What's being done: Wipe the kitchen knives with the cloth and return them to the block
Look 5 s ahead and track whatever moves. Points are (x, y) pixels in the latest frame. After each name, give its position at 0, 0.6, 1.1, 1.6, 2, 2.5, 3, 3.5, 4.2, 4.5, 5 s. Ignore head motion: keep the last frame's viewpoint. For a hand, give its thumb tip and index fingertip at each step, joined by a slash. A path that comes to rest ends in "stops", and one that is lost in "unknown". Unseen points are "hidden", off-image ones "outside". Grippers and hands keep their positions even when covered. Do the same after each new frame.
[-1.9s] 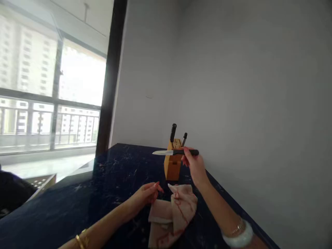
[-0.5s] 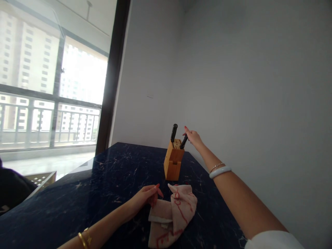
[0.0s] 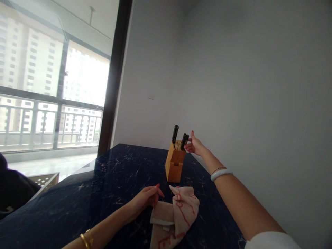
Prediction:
large knife with black and silver handle: (186, 140) (201, 119) (163, 169) (157, 170) (153, 176) (139, 167) (161, 172) (162, 185) (163, 190) stops
pink patterned cloth: (176, 214) (176, 214) (176, 214) (176, 214) (176, 214) (176, 214) (175, 222) (174, 219) stops
left hand: (159, 184)/(163, 196) (156, 184)/(161, 193) (165, 193)/(168, 186) (159, 180)/(164, 177) (159, 181)/(163, 182) (144, 172)/(146, 175) (156, 182)/(156, 188) (157, 190)/(155, 199) (158, 194)/(156, 202) stops
right hand: (193, 131)/(184, 141) (202, 105)/(201, 113) (180, 166)/(175, 167) (169, 177)/(166, 174) (163, 182)/(160, 179) (163, 186)/(161, 184) (180, 196)/(177, 196) (179, 184)/(178, 181) (178, 181)/(176, 177) (178, 181)/(176, 178) (173, 186)/(172, 182)

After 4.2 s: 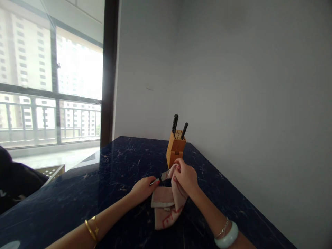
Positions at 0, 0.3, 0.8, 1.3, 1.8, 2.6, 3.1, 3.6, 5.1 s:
pink patterned cloth: (173, 199) (173, 199) (172, 201) (171, 201) (172, 201) (170, 205) (170, 205) (173, 203) (170, 205)
right hand: (178, 168)/(176, 164) (178, 168)/(176, 165) (173, 173)/(172, 169) (171, 176)/(169, 172) (173, 174)/(170, 174) (170, 176)/(168, 178) (171, 176)/(168, 177) (174, 174)/(172, 176) (173, 172)/(171, 170)

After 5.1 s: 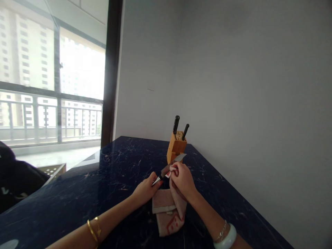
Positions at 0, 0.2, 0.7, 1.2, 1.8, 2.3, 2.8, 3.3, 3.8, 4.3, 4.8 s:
right hand: (174, 172)/(172, 171) (170, 178)/(167, 175) (170, 178)/(166, 176) (170, 178)/(166, 177) (175, 173)/(172, 172) stops

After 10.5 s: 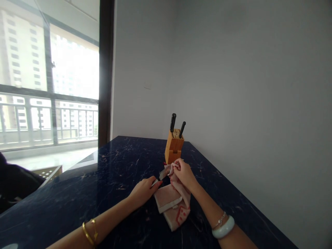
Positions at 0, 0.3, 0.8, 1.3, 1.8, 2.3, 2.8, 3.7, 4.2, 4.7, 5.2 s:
pink patterned cloth: (174, 198) (174, 198) (172, 206) (172, 207) (171, 206) (172, 206) (172, 206) (172, 208) (172, 209) (170, 211) (170, 211)
right hand: (176, 167)/(174, 166) (179, 166)/(177, 165) (172, 169)/(170, 169) (170, 172)/(167, 171) (172, 173)/(169, 173) (170, 174)/(168, 174) (171, 174)/(168, 173) (170, 171)/(168, 171) (170, 174)/(167, 172) (162, 179)/(161, 175) (165, 177)/(162, 176)

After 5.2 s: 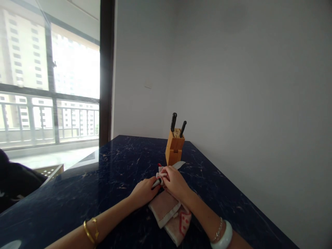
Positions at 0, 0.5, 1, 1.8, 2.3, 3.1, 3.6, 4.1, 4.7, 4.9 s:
large knife with black and silver handle: (164, 175) (164, 167) stops
left hand: (159, 185)/(158, 187) (160, 180)/(158, 183) (161, 180)/(158, 183) (162, 180)/(158, 181) (161, 180)/(158, 182) (160, 177)/(160, 182) (161, 176)/(161, 180) unknown

